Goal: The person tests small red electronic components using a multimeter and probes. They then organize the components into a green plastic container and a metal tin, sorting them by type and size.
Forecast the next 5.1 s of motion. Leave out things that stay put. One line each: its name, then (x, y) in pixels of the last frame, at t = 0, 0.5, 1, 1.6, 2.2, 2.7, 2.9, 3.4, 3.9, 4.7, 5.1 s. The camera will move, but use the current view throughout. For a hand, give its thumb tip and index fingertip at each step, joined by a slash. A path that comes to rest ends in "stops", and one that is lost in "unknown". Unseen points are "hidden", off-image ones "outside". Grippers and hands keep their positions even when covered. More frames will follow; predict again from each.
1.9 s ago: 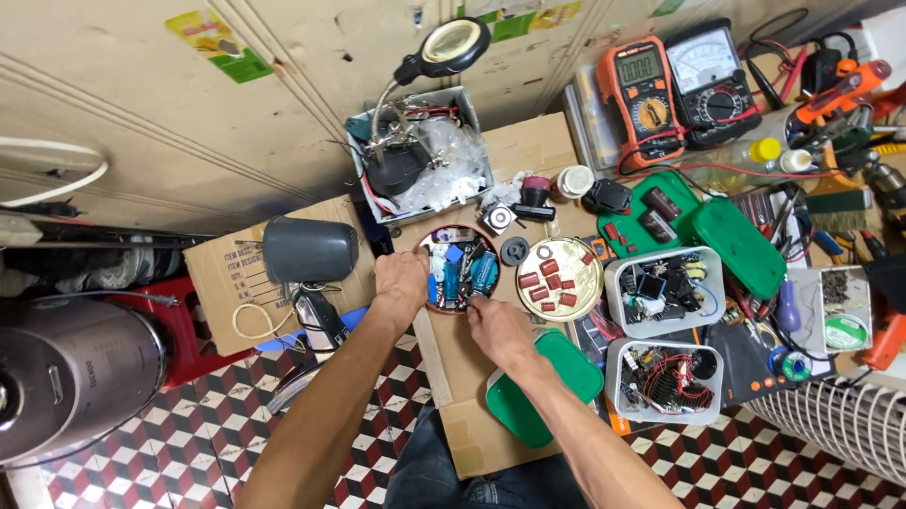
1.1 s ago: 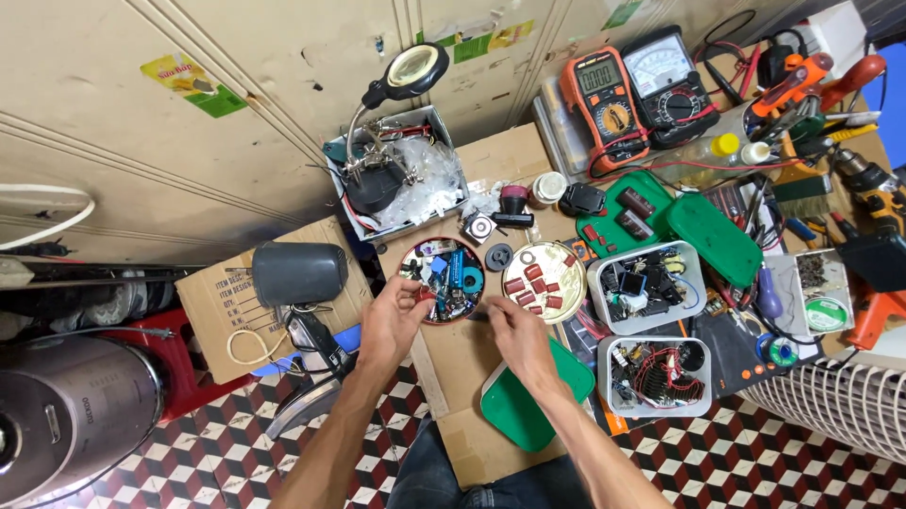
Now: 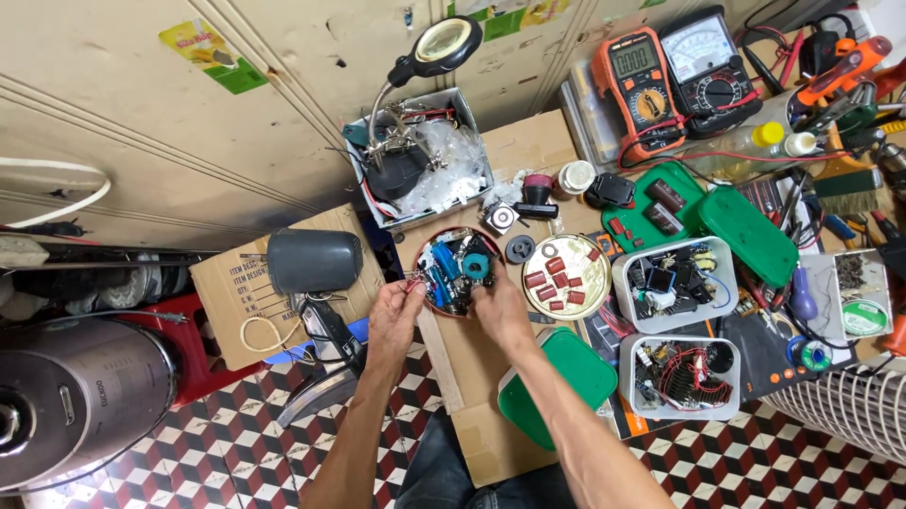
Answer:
small red capacitor: (411, 284) (404, 290) (395, 317) (453, 318) (483, 293) (481, 300) (482, 301) (473, 293) (470, 290) (522, 327) (536, 348)
left hand: (420, 289)/(416, 285) (411, 292)/(413, 290) (405, 320)/(404, 318) (457, 325)/(460, 315) (490, 299)/(490, 307) (482, 306)/(485, 315) (480, 305)/(488, 312) (476, 297)/(481, 304) (477, 297)/(474, 304) (525, 336)/(526, 336) (577, 370)/(565, 363)
right hand: (476, 292)/(490, 262) (461, 337)/(478, 299) (448, 340)/(450, 293) (485, 301)/(463, 297) (494, 278)/(488, 274) (495, 281)/(490, 275) (499, 280)/(494, 273) (501, 282)/(496, 273) (496, 285)/(490, 271) (544, 329)/(531, 330) (634, 359)/(618, 360)

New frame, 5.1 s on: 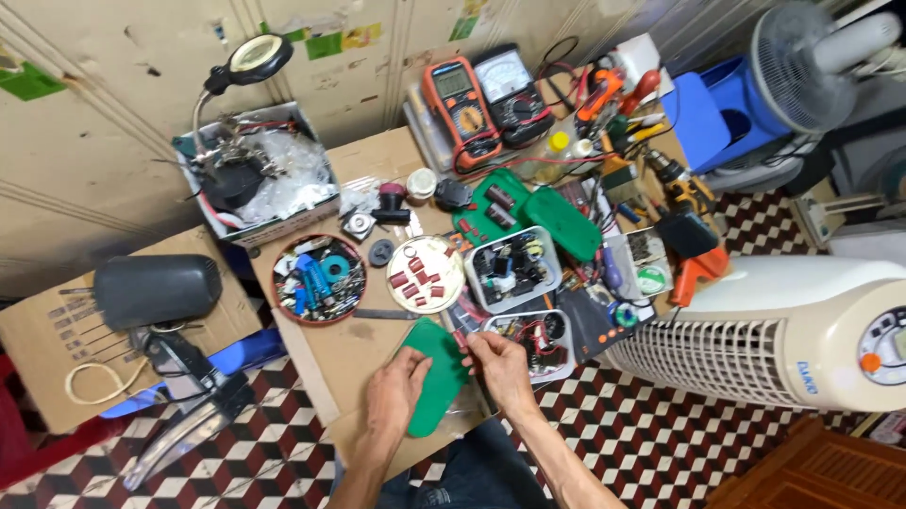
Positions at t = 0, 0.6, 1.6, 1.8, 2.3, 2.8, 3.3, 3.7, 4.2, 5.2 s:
small red capacitor: (382, 340) (401, 356) stops
green plastic lid: (429, 376) (429, 376) (429, 376) (429, 376) (419, 383) (398, 382) (384, 359) (389, 349) stops
white plastic tub of red wires and heatsinks: (532, 346) (532, 346) (532, 346) (532, 346) (521, 349) (530, 367) (463, 440) (383, 442) (376, 437) (378, 446)
small clear plastic bag: hidden hidden hidden hidden (433, 410) (433, 410) (436, 404) (437, 400) (439, 394) (463, 409)
left hand: (429, 361)/(420, 357) (491, 358)/(497, 351) (480, 356)/(466, 344) (466, 359)/(458, 354) (417, 427)/(421, 421) (388, 424)/(411, 427) (356, 404)/(369, 412) (337, 462)/(342, 477) (334, 464)/(344, 488) (437, 419)/(443, 401)
right hand: (469, 337)/(459, 342) (546, 372)/(528, 346) (601, 302)/(594, 307) (604, 291)/(599, 317) (547, 347)/(536, 342) (570, 358)/(558, 353) (513, 423)/(494, 410) (446, 425)/(433, 404) (458, 414)/(466, 412) (498, 434)/(498, 433)

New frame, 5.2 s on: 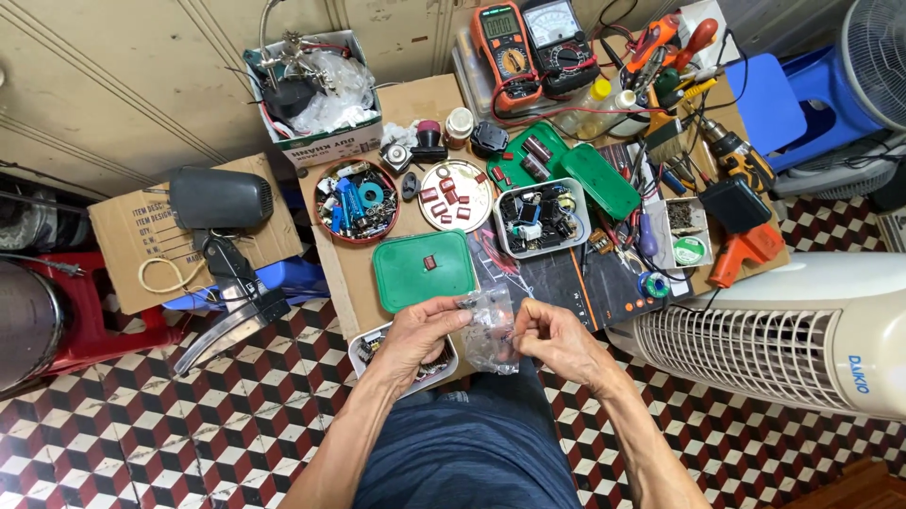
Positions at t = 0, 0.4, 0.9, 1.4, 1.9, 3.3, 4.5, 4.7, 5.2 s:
small clear plastic bag: (490, 331) (492, 323) (543, 332) (565, 301) (576, 244) hidden hidden hidden hidden
small blue and black component: hidden hidden hidden hidden hidden (541, 204) (513, 280) (509, 279) hidden
left hand: (465, 316)/(473, 307) (468, 310)/(473, 297) (528, 331)/(543, 313) (571, 294)/(565, 287) (566, 289)/(560, 296) (571, 218)/(528, 210) (530, 273)/(510, 283) (527, 275)/(498, 280) (563, 224)/(557, 222)
right hand: (520, 344)/(520, 343) (512, 327)/(511, 322) (560, 311)/(544, 309) (584, 280)/(568, 276) (599, 229)/(589, 221) (559, 283)/(545, 260) (566, 194)/(565, 185) (566, 195)/(566, 186) (592, 203)/(589, 201)

